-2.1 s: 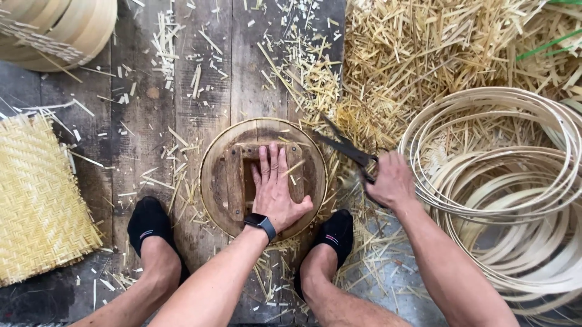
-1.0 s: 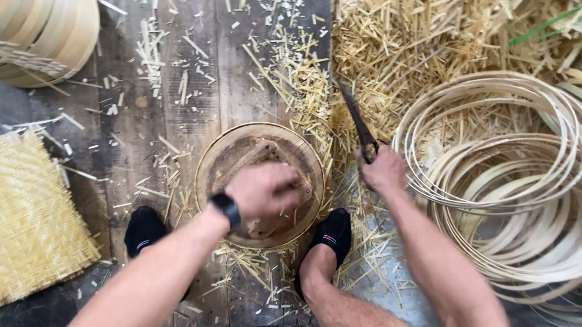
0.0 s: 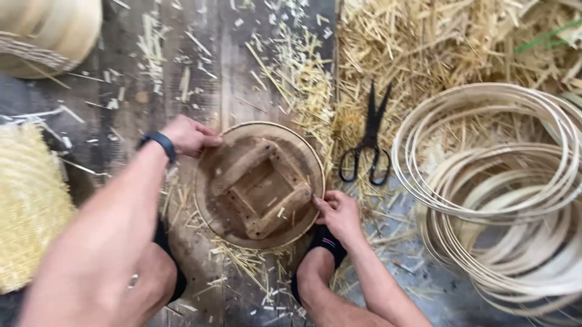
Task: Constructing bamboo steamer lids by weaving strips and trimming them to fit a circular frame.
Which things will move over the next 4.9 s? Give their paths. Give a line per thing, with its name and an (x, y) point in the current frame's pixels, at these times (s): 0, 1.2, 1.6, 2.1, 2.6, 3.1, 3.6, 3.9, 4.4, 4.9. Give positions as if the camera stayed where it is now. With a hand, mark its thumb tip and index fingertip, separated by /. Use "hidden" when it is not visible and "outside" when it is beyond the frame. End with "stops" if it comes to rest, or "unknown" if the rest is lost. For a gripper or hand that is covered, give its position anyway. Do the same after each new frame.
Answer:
round wooden mold with handle: (260, 185) (253, 185) (265, 170) (355, 198) (250, 175) (246, 175) hidden hidden hidden hidden
round yellow woven bamboo lid: (260, 185) (223, 204) (208, 163) outside outside outside hidden hidden hidden hidden
yellow woven bamboo mat: (23, 207) (23, 207) (23, 207) (23, 207) (23, 207) outside (251, 174) (251, 169) (249, 165) (246, 162)
left hand: (222, 141)/(216, 140) (220, 203)/(206, 191) (173, 180)/(170, 163) (204, 113)/(206, 112) (174, 157)/(186, 163) (18, 223)/(16, 220) (224, 261)/(237, 235) (186, 187)/(155, 175) (188, 186)/(181, 191) (178, 173)/(166, 168)
right hand: (316, 200)/(318, 198) (271, 163)/(279, 150) (289, 164)/(284, 154) (392, 210)/(368, 189) (316, 184)/(300, 186) (311, 198)/(301, 209) (321, 182)/(316, 173) (298, 193)/(308, 179) (250, 208)/(245, 174) (246, 204)/(243, 171)

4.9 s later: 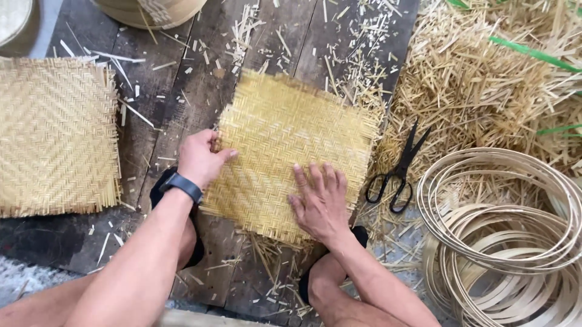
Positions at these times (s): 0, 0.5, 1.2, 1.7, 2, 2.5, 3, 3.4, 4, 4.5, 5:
yellow woven bamboo mat: (291, 158) (286, 161) (300, 162) (300, 162) (300, 162) (300, 162) (300, 162) (300, 162) (300, 162) (310, 148) (306, 152)
thin bamboo hoop: hidden hidden outside (360, 171) (334, 159) (308, 170) (294, 147) (295, 152) (299, 161) (305, 153) (301, 159)
left hand: (235, 151)/(224, 143) (235, 155)/(223, 145) (242, 134)/(199, 103) (238, 105)/(264, 139) (231, 109)/(245, 135) (224, 119)/(227, 140) (229, 135)/(228, 125) (236, 140)/(233, 130) (240, 146)/(237, 142) (308, 101)/(308, 90) (318, 102)/(318, 100)
right hand: (292, 196)/(298, 165) (445, 236)/(455, 232) outside (540, 152)/(494, 137) (461, 160)/(450, 137) (408, 153)/(398, 175) (356, 165)/(359, 157) (359, 170)/(362, 166) (360, 178)/(362, 176) (274, 207)/(293, 167) (319, 137)/(323, 117)

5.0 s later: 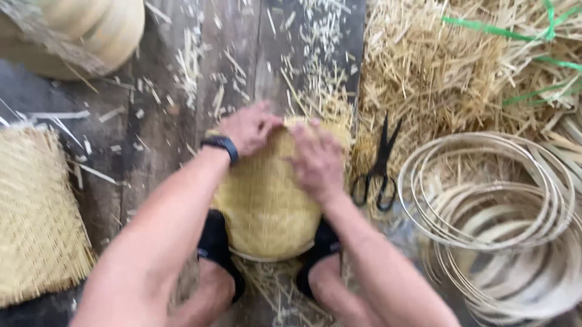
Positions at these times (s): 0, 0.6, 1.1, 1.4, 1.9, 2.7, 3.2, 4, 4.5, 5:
black metal scissors: (380, 167) (380, 167) (380, 167) (380, 167) (380, 167) (380, 167) (380, 167) (375, 200) (327, 175) (330, 164)
round wooden mold with handle: hidden hidden hidden hidden hidden (278, 196) (271, 190) (269, 200) (255, 189) (258, 192)
yellow woven bamboo mat: (273, 186) (273, 188) (275, 210) (272, 204) (264, 193) (278, 201) (272, 195) (271, 204) (257, 193) (260, 195)
thin bamboo hoop: (271, 191) (272, 189) (271, 202) (269, 195) (263, 190) hidden hidden hidden hidden hidden
left hand: (278, 126)/(280, 122) (275, 114)/(266, 128) (214, 145)/(217, 156) (210, 133)/(212, 148) (181, 159)/(197, 181) (229, 191)/(207, 184) (227, 164)/(202, 150) (314, 194)/(278, 154) (305, 198)/(264, 167) (294, 217)/(273, 172)
right hand: (286, 164)/(286, 144) (334, 138)/(328, 165) (268, 227)/(277, 212) (238, 242)/(234, 240) (341, 168)/(329, 181) (328, 191)/(340, 183) (383, 226)/(390, 210) (357, 216)/(365, 213) (333, 198)/(356, 192) (357, 178)/(362, 178)

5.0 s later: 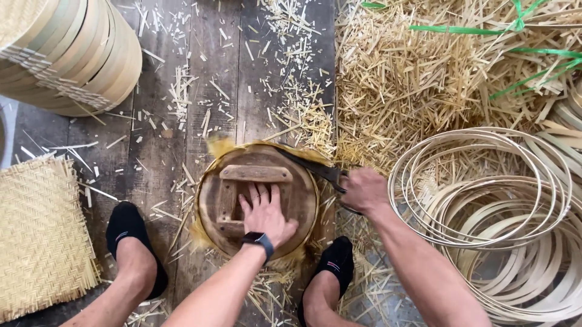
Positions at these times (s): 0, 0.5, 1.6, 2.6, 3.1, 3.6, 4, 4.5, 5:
black metal scissors: (326, 173) (338, 174) (335, 181) (335, 180) (342, 184) (343, 182) (343, 178) (348, 181) (345, 183)
round wooden mold with handle: (257, 200) (259, 200) (265, 204) (258, 201) (263, 203) (263, 202) (265, 202) (268, 202) (266, 209)
yellow woven bamboo mat: (257, 200) (258, 199) (264, 203) (257, 201) (263, 203) (263, 202) (265, 202) (268, 202) (266, 209)
left hand: (292, 221)/(270, 181) (277, 240)/(280, 192) (298, 232)/(286, 178) (306, 203)/(268, 180) (298, 232)/(281, 190) (282, 249)/(285, 202) (306, 219)/(272, 181) (300, 233)/(284, 182) (280, 252)/(294, 199)
right hand: (353, 184)/(358, 184) (362, 186)/(369, 194) (351, 196)/(365, 191) (350, 197)/(363, 190) (355, 197)/(366, 192) (357, 198)/(372, 192) (363, 191)/(373, 192) (364, 190)/(375, 197) (361, 194)/(373, 196)

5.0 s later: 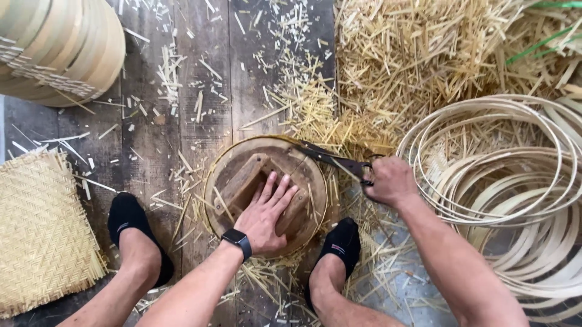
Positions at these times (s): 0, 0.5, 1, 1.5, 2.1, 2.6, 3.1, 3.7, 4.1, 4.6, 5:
black metal scissors: (348, 164) (342, 165) (342, 161) (334, 170) (360, 154) stops
round wooden mold with handle: (266, 195) (263, 197) (262, 200) (265, 202) (273, 209) (272, 206) (265, 203) (268, 185) (253, 184) (394, 161) (354, 191)
yellow woven bamboo mat: (266, 195) (263, 197) (262, 200) (266, 202) (272, 210) (271, 207) (267, 202) (273, 182) (264, 175) (245, 175) (252, 115)
thin bamboo hoop: hidden hidden hidden hidden hidden hidden hidden (273, 182) (264, 175) (245, 175) (252, 115)
left hand: (282, 238)/(294, 184) (271, 238)/(299, 200) (256, 240)/(294, 216) (267, 244)/(301, 216) (297, 142)/(291, 145) (275, 145)/(266, 145) (213, 170)/(206, 173) (225, 221)/(223, 220) (193, 194)/(210, 193) (289, 189)/(268, 164) (242, 187)/(250, 173)
right hand: (366, 175)/(378, 177) (360, 174)/(374, 176) (361, 171)/(370, 179) (354, 185)/(365, 189) (328, 198)/(331, 197) (324, 201)/(329, 202) (323, 200)/(326, 195) (323, 202)/(327, 204) (245, 214)/(262, 203) (463, 204)/(435, 211) (381, 199)/(357, 191)

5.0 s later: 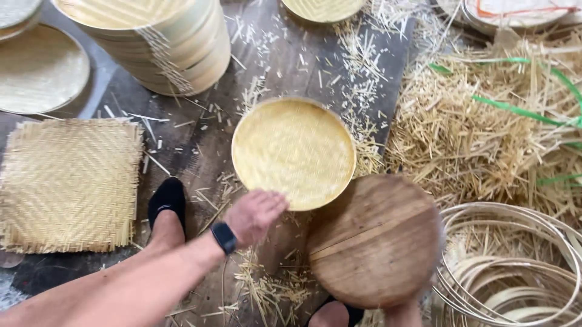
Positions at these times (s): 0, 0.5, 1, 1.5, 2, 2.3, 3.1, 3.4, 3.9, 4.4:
round wooden mold with handle: (374, 241) (300, 230) (298, 228) (293, 223) (284, 213) (284, 213) (284, 213) (284, 213) hidden hidden
yellow woven bamboo mat: (294, 153) outside outside outside hidden hidden hidden hidden hidden hidden
thin bamboo hoop: (294, 153) outside outside outside hidden hidden hidden hidden hidden hidden
tan woven bamboo mat: (71, 185) (71, 185) (71, 185) (48, 199) (165, 197) (287, 195) (281, 204) (292, 221) (287, 204) (311, 241)
left hand: (276, 209)/(287, 199) (119, 26)/(134, 15) (127, 49)/(122, 21) (127, 204)/(114, 205) unknown
right hand: (393, 257)/(371, 244) (349, 244)/(344, 242) (344, 253)/(344, 249) (325, 257)/(319, 258) (359, 243)/(360, 234) (344, 231)/(354, 217) (283, 245)/(289, 212) (283, 241)/(287, 209) (314, 237)/(325, 211) (459, 300)/(460, 300)

